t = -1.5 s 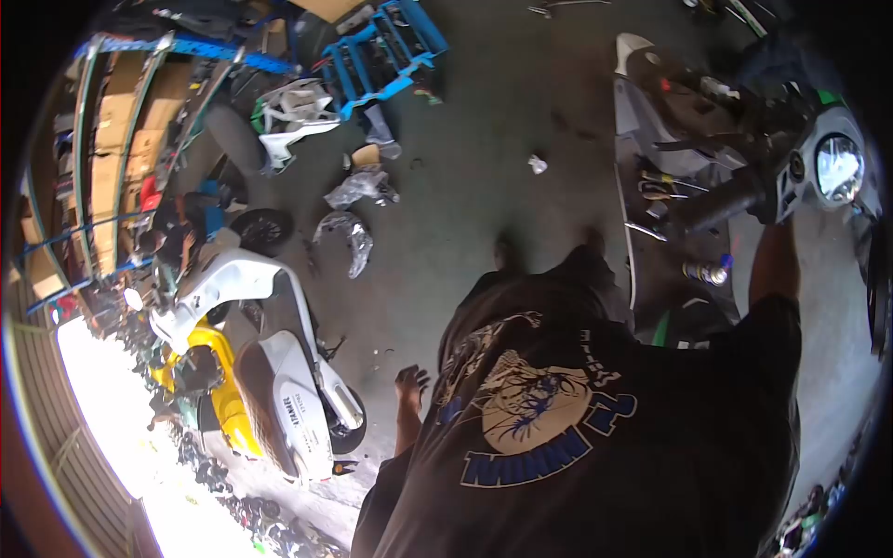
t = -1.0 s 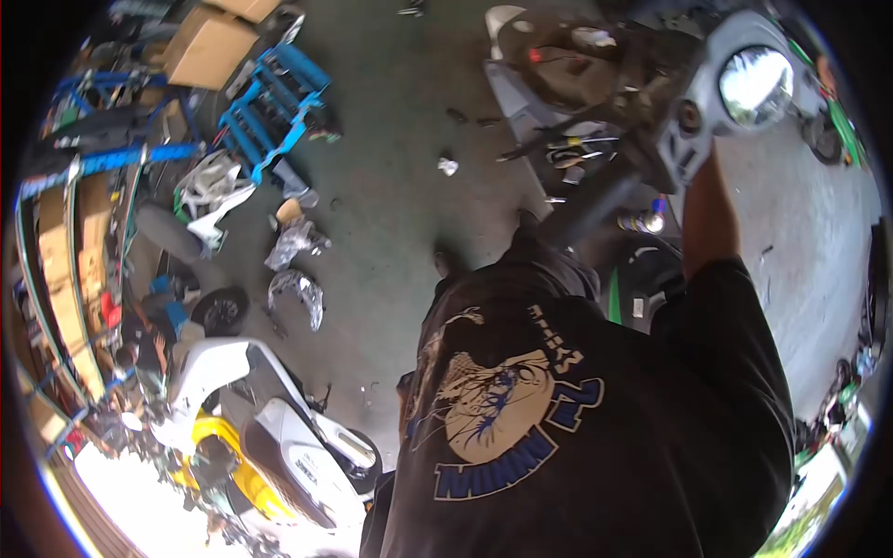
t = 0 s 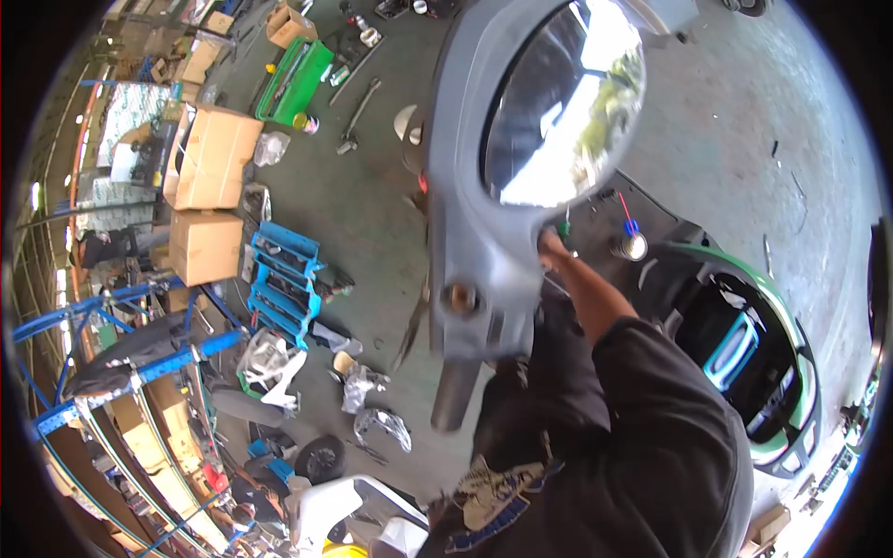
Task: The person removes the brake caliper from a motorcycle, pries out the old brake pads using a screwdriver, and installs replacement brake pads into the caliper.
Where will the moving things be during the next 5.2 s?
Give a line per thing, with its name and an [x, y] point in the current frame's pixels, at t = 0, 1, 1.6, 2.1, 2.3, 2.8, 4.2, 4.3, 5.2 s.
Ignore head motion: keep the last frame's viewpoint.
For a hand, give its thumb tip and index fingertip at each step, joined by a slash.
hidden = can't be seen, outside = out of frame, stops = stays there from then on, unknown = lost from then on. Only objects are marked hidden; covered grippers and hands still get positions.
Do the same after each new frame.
screwdriver with yellow-brown handle: hidden [530, 224] [536, 236] [569, 467] [601, 538] outside hidden hidden [849, 172]
replacement brake pads: hidden hidden hidden [478, 474] [580, 516] [695, 547] hidden hidden [842, 181]
small clear plastic wrapper: hidden hidden hidden hidden [579, 514] [691, 547] hidden hidden [837, 180]
left hand: [444, 485]/[446, 484] [433, 468]/[435, 469] [437, 469]/[439, 469] [488, 485]/[488, 473] [586, 519]/[592, 509] [699, 543]/[709, 536] unknown
right hand: [536, 240]/[540, 230] [540, 234]/[543, 236] [534, 245]/[534, 246] [552, 474]/[559, 459] [579, 537]/[588, 525] outside/[688, 556] unknown

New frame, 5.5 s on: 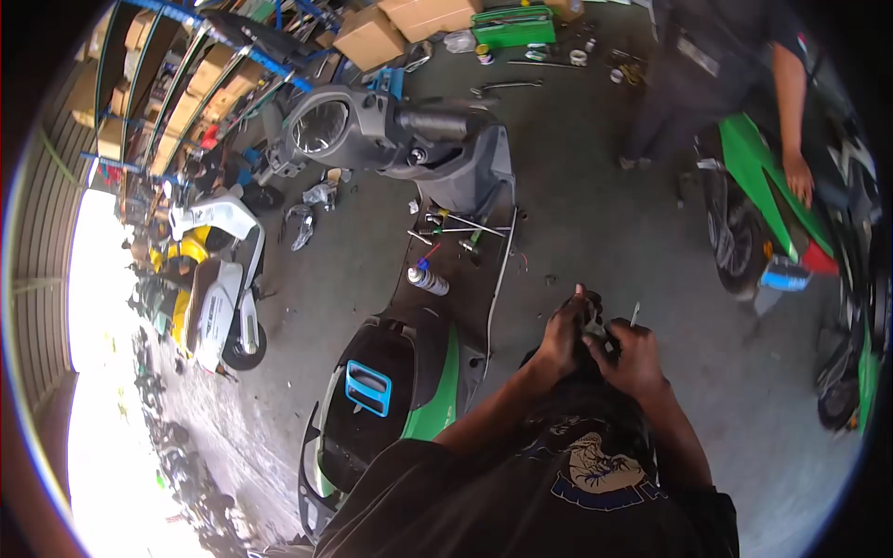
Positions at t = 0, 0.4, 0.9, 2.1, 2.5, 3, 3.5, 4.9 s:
screwdriver with yellow-brown handle: [627, 335] [628, 172] hidden [503, 443] [431, 512] [373, 517] [438, 535] [508, 418]
replacement brake pads: [594, 325] [602, 171] [552, 137] [493, 478] [427, 532] [369, 531] [429, 527] [503, 424]
small clear plastic wrapper: [594, 326] hidden hidden [553, 360] [490, 398] [473, 482] [481, 445] [481, 445]
left hand: [577, 288]/[594, 306] [587, 155]/[599, 170] [540, 148]/[555, 148] [500, 485]/[480, 479] [429, 534]/[421, 531] [364, 531]/[365, 533] [441, 524]/[444, 518] [456, 397]/[456, 387]
right hand: [596, 342]/[607, 340] [597, 176]/[609, 174] [561, 131]/[552, 127] [496, 473]/[504, 462] [425, 527]/[432, 524] [371, 532]/[376, 530] [426, 525]/[430, 525] [500, 429]/[506, 423]

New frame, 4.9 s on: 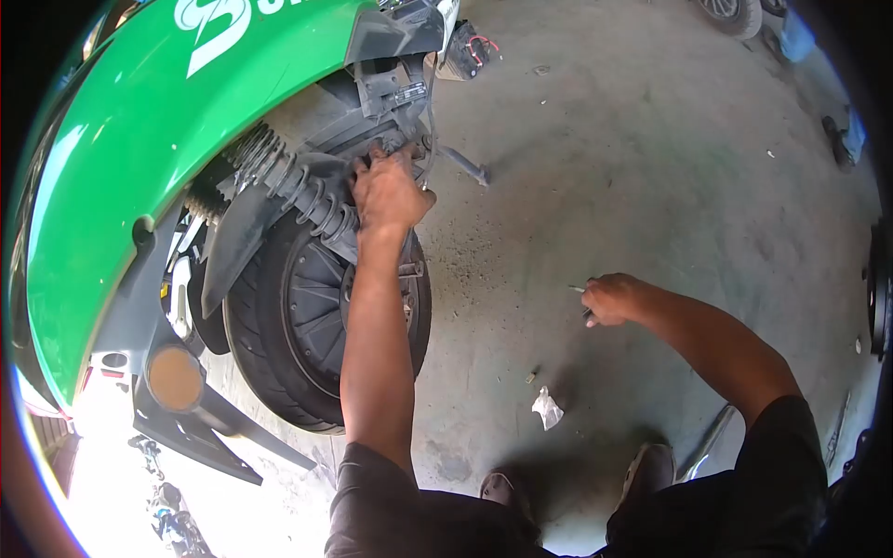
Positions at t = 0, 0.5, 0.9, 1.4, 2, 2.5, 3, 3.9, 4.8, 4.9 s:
screwdriver with yellow-brown handle: [597, 294] [626, 327] [627, 311] stops
replacement brake pads: [592, 314] [610, 336] [600, 346] stops
dark grey brake caliper: [391, 156] [395, 159] [409, 156] [401, 164] [403, 158] [395, 143] [392, 160] [504, 236] [441, 398] [447, 398]
left hand: [425, 195]/[414, 149] [413, 201]/[426, 155] [414, 198]/[435, 149] [419, 185]/[403, 146] [398, 185]/[397, 127] [408, 159]/[382, 132] [375, 142]/[358, 131] [489, 300]/[456, 257] [401, 393]/[433, 352] [403, 389]/[429, 357]
right hand: [590, 331]/[598, 311] [607, 347]/[615, 333] [520, 274]/[517, 252] [435, 195]/[430, 177] [423, 192]/[399, 150] [412, 162]/[417, 172] [418, 184]/[430, 174] [507, 200]/[494, 211] [481, 417]/[484, 376] [475, 431]/[479, 377]

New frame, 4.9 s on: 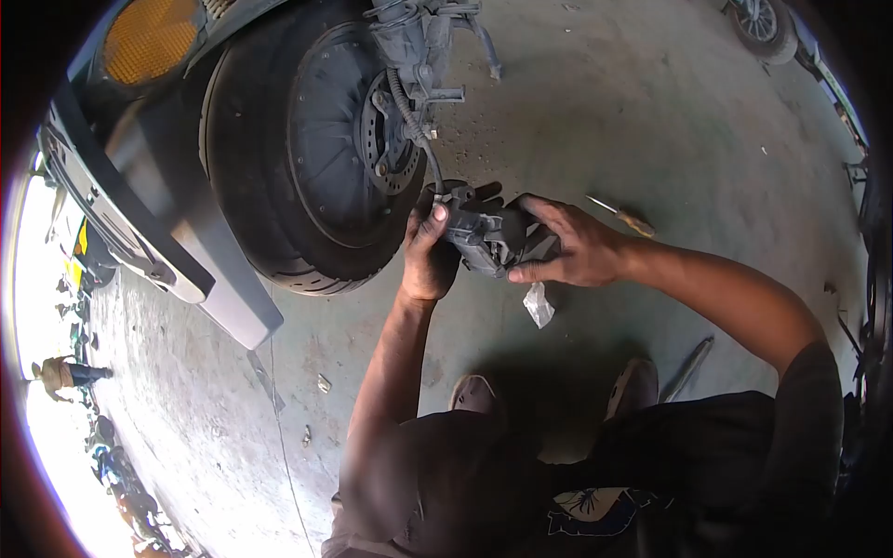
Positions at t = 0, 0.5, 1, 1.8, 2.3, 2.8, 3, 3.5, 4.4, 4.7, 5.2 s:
screwdriver with yellow-brown handle: [625, 218] [625, 218] [622, 214] [516, 258] [510, 260] [502, 270] [495, 264] [491, 286] [509, 256] stops
dark grey brake caliper: [484, 234] [458, 247] [438, 237] [440, 236] [440, 234] [439, 237] [438, 236] [431, 243] [447, 230] [452, 224] [458, 223]
left hand: [441, 205]/[465, 183] [457, 221]/[452, 206] [394, 239]/[417, 187] [405, 240]/[420, 196] [417, 239]/[419, 190] [416, 239]/[419, 193] [415, 239]/[417, 190] [396, 236]/[407, 183] [431, 195]/[461, 202] [414, 192]/[436, 178] [432, 192]/[456, 192]
right hand: [519, 278]/[513, 223] [530, 312]/[513, 250] [633, 227]/[628, 212] [548, 277]/[511, 243] [533, 274]/[513, 251] [511, 282]/[499, 256] [534, 288]/[513, 266] [497, 295]/[491, 281] [513, 271]/[494, 236] [511, 286]/[502, 249] [510, 282]/[497, 255]

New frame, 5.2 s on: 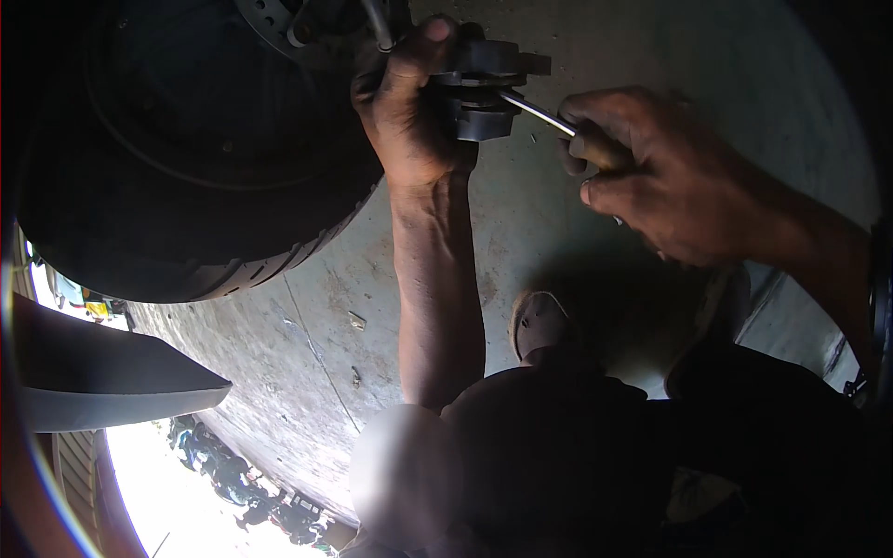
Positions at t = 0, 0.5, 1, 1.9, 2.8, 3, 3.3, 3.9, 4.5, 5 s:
screwdriver with yellow-brown handle: [575, 133] [589, 147] [613, 139] [568, 104] [589, 110] [588, 108] [601, 106] [597, 117] [572, 155] [572, 169]
dark grey brake caliper: [481, 88] [505, 71] [503, 92] [471, 104] [476, 81] [470, 82] [482, 83] [468, 106] [420, 159] [438, 180]
left hand: [407, 38]/[461, 28] [455, 10]/outside [466, 31]/[468, 27] [413, 53]/[422, 15] [486, 54]/outside [495, 67]/[452, 7] [503, 73]/[463, 36] [428, 110]/[424, 57] [328, 174]/[350, 91] [317, 164]/[357, 88]
right hand: [597, 187]/[567, 138] [591, 206]/[588, 145] [643, 175]/[625, 135] [661, 108]/[592, 80] [656, 149]/[597, 119] [654, 141]/[596, 111] [654, 108]/[598, 75] [649, 144]/[593, 103] [639, 191]/[596, 164] [640, 179]/[604, 159]

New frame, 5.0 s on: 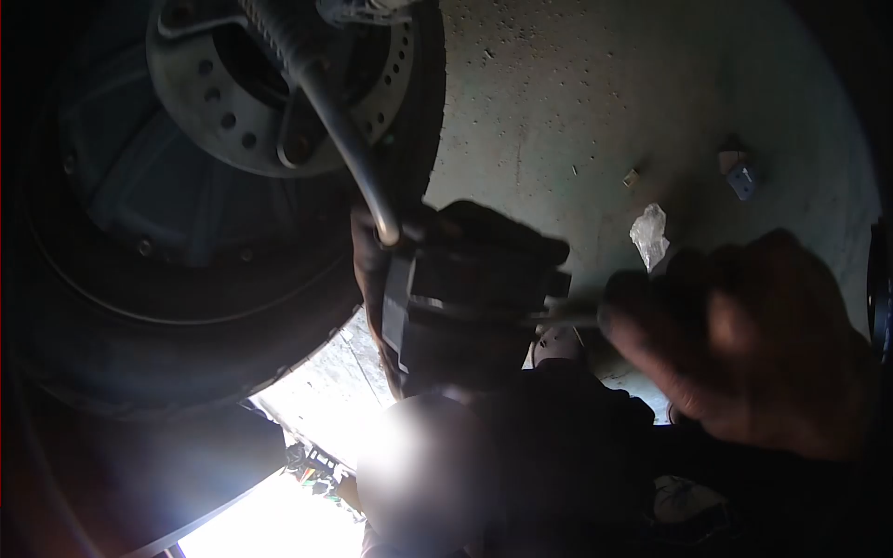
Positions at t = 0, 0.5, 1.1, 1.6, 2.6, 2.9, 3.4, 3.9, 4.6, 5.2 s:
screwdriver with yellow-brown handle: [600, 314] [580, 325] [597, 278] [614, 261] [811, 223] [845, 217] [737, 464] [717, 494] [684, 483] [740, 443]
dark grey brake caliper: [467, 310] [454, 302] [463, 285] [494, 262] [557, 302] [675, 357] [611, 438] [589, 462] [576, 444] [634, 408]
dark plastic caliper cover: hidden hidden hidden hidden hidden [690, 370] [594, 470] [564, 472] [349, 494] hidden
left hand: [346, 291]/[379, 178] [340, 274]/[385, 167] [322, 267]/[384, 162] [307, 252]/[390, 140] [416, 276]/[605, 203] [676, 430]/[670, 265] [491, 472]/[674, 338] [454, 497]/[628, 366] [419, 439]/[608, 370] [534, 402]/[692, 343]
right hand: [660, 338]/[634, 313] [639, 332]/[625, 299] [646, 283]/[666, 254] [683, 265]/[672, 227] [762, 33]/[754, 19] [841, 264]/[834, 223] [735, 492]/[745, 450] [720, 523]/[730, 478] [700, 497]/[729, 460] [746, 469]/[739, 428]

